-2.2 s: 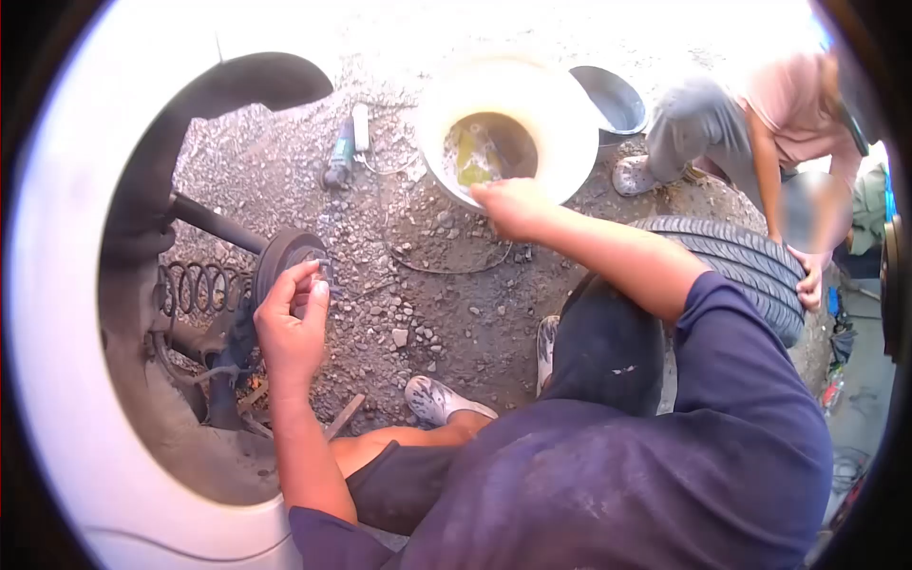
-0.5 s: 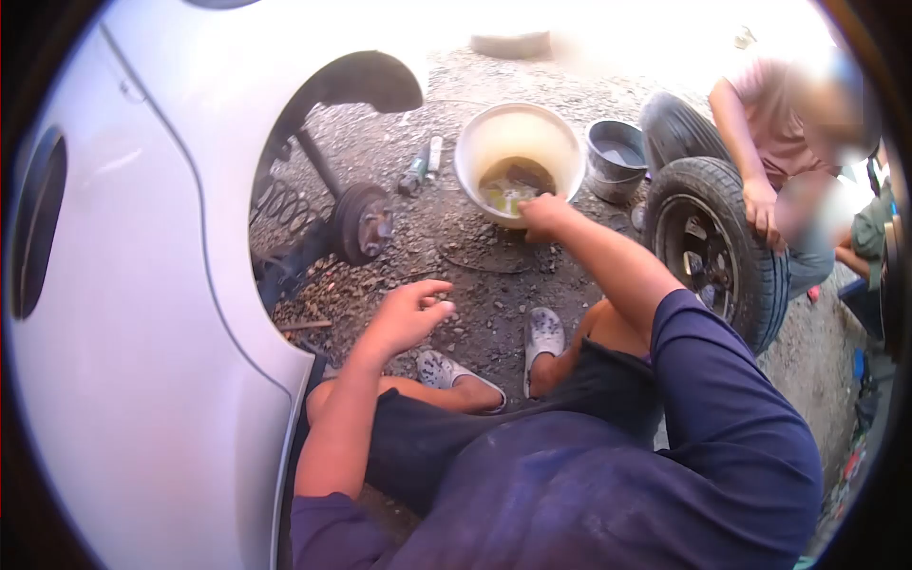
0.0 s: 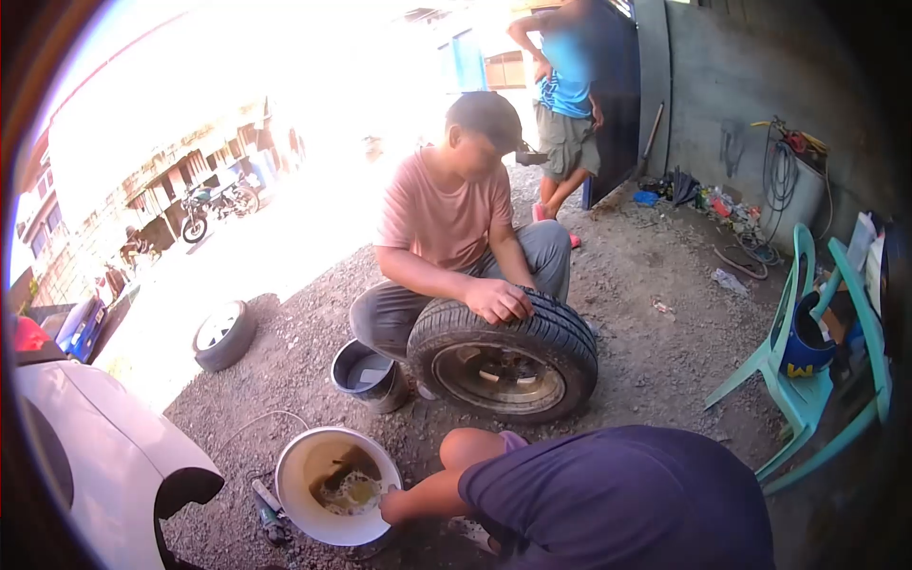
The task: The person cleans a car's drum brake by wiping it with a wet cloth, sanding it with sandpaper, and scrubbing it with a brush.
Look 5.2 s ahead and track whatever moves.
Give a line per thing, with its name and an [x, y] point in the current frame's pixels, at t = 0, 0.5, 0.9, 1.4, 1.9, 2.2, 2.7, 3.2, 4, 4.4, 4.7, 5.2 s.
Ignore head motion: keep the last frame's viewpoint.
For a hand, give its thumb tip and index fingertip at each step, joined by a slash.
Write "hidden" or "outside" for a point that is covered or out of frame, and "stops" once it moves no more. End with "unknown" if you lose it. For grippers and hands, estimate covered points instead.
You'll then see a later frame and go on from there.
green cloth: [359, 492] [359, 492] [359, 492] [359, 492] [359, 497] [359, 501] outside outside outside [246, 568] outside [352, 472]

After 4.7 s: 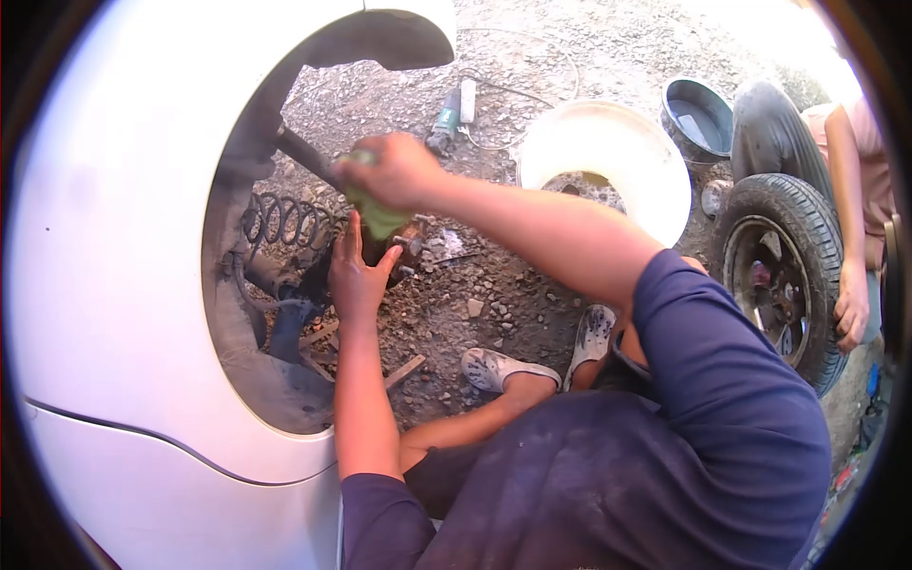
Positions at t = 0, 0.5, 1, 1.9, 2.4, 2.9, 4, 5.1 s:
green cloth: [375, 204] [616, 198] [597, 237] stops
sheet of sandpaper: hidden hidden hidden [562, 235] [570, 164] [451, 257] [471, 268] [456, 298]
left hand: [394, 250]/[355, 214] [393, 255]/[357, 209] [389, 236]/[357, 208] [391, 232]/[355, 207] [390, 236]/[352, 208] [461, 286]/[451, 248] [433, 275]/[435, 265] [430, 286]/[434, 289]
right hand: [343, 169]/[360, 170] [588, 192]/[590, 178] [591, 239]/[589, 231] [577, 244]/[575, 240] [565, 167]/[552, 142] [461, 277]/[446, 237] [497, 239]/[482, 240] [458, 284]/[438, 280]

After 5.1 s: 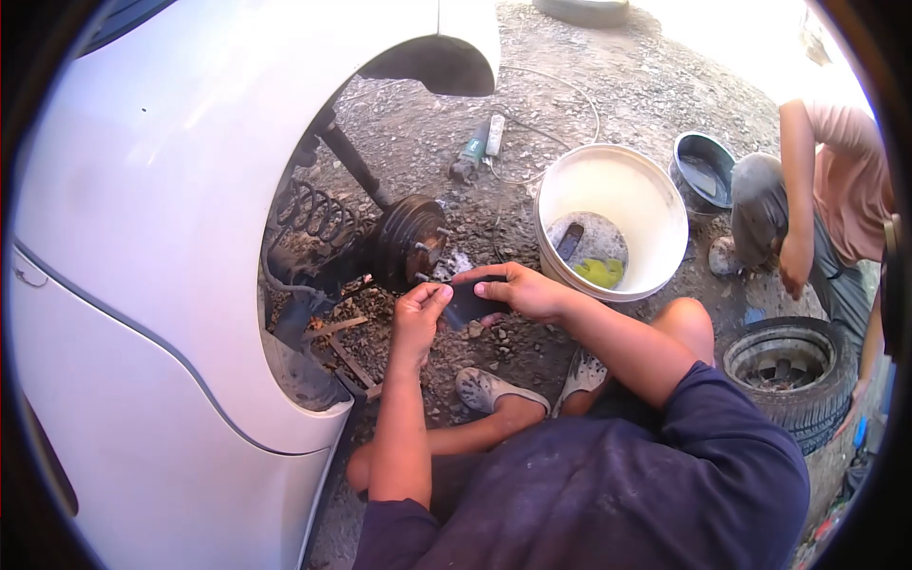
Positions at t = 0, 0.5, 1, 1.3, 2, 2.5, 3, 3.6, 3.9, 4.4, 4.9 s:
sheet of sandpaper: [472, 301] [477, 301] [464, 272] [474, 278] [486, 269] [399, 231] [397, 236] [398, 236] [394, 254] [412, 219] [406, 223]
left hand: [449, 286]/[452, 290] [453, 291]/[451, 294] [440, 273]/[442, 287] [457, 282]/[455, 292] [465, 286]/[466, 296] [416, 269]/[363, 243] stops
right hand: [477, 286]/[457, 282] [481, 276]/[468, 287] [476, 269]/[462, 256] [470, 266]/[463, 258] [478, 251]/[469, 250] [414, 238]/[396, 223] [405, 240]/[396, 229] [407, 243]/[395, 227] [404, 255]/[389, 246] [415, 227]/[404, 213] [417, 225]/[405, 214]

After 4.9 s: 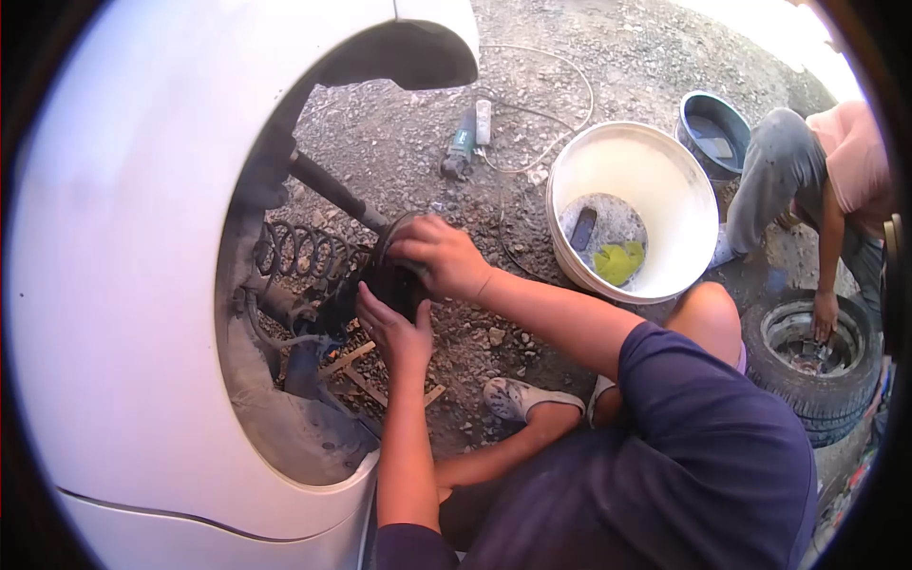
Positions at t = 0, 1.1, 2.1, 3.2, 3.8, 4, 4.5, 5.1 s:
sheet of sandpaper: [400, 258] [438, 220] [445, 230] [387, 277] [405, 252] [402, 287] [405, 287] [389, 311]
left hand: [426, 302]/[360, 283] [378, 275]/[369, 259] [376, 272]/[367, 258] [343, 305]/[357, 282] [354, 305]/[368, 286] [340, 291]/[366, 282] [346, 289]/[371, 282] [351, 349]/[360, 327]
right hand: [414, 258]/[398, 249] [425, 222]/[422, 218] [436, 219]/[434, 217] [415, 316]/[382, 285] [410, 304]/[393, 276] [405, 340]/[398, 323] [413, 338]/[411, 326] [414, 323]/[395, 318]

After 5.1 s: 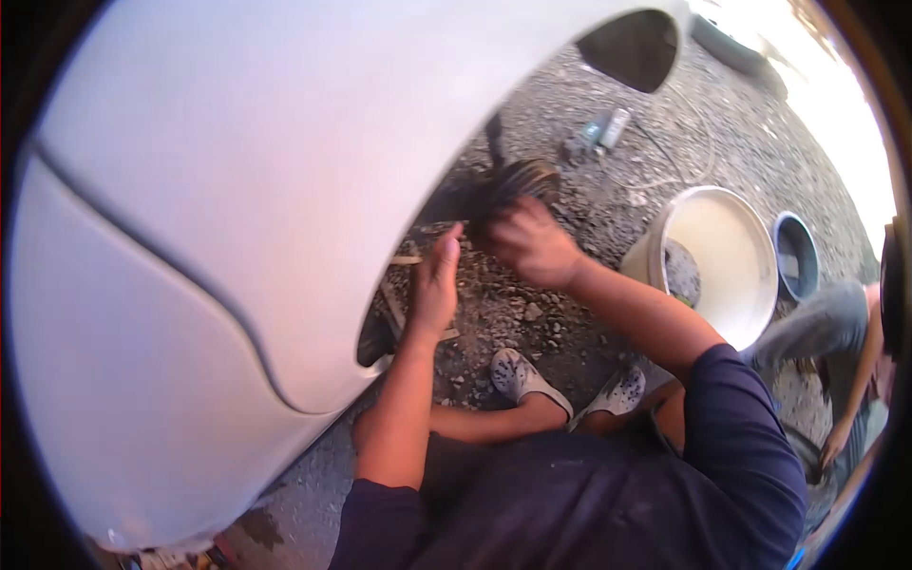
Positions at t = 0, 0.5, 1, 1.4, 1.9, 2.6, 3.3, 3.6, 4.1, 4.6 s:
sheet of sandpaper: [494, 228] [495, 226] [479, 249] [469, 257] [490, 236] [551, 190] [552, 185] [568, 193] [569, 178] [554, 221]
left hand: [447, 240]/[456, 228] [464, 399]/[469, 382] [459, 405]/[465, 390] [459, 404]/[463, 387] [471, 400]/[477, 385] [459, 382]/[465, 367] [499, 203]/[490, 182] [540, 171]/[531, 151] stops
right hand: [511, 251]/[497, 237] [497, 257]/[483, 246] [499, 276]/[486, 266] [482, 278]/[469, 273] [508, 260]/[492, 254] [544, 185]/[541, 180] [544, 184]/[546, 175] [573, 182]/[565, 185] [575, 174]/[567, 174] [564, 203]/[552, 205]

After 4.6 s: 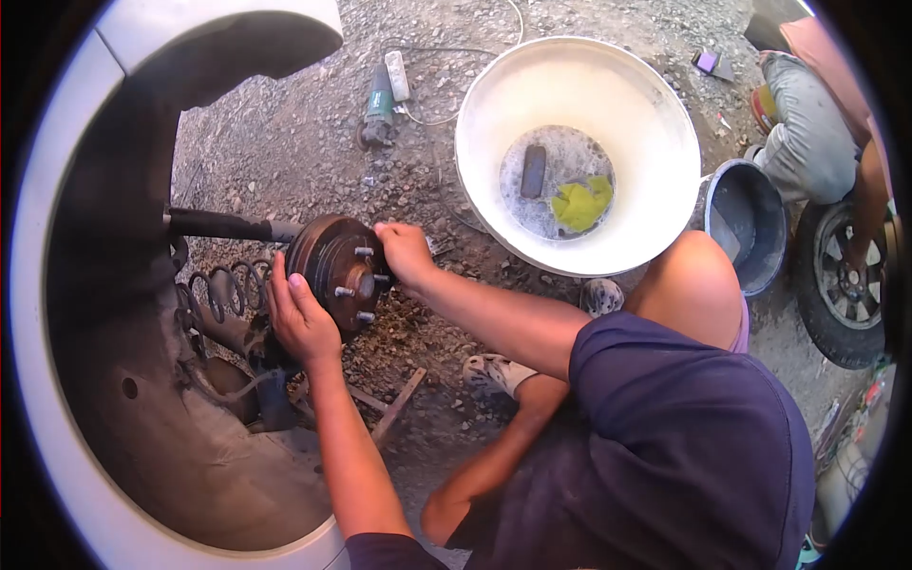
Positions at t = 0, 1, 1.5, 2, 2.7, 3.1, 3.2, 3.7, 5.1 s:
sheet of sandpaper: [382, 251] [385, 272] [389, 295] [358, 224] [362, 334] [376, 235] [343, 227] [368, 228] [317, 327]
left hand: [293, 276]/[280, 253] [295, 271]/[282, 251] [296, 276]/[280, 256] [292, 277]/[281, 255] [297, 277]/[282, 255] [296, 279]/[281, 256] [295, 280]/[280, 256] [265, 293]/[276, 259] [366, 405]/[367, 385]
right hand: [376, 226]/[368, 238] [379, 244]/[367, 252] [380, 261]/[368, 270] [353, 216]/[356, 228] [376, 308]/[361, 305] [365, 213]/[362, 233] [337, 213]/[344, 229] [366, 212]/[364, 229] [345, 366]/[326, 362]

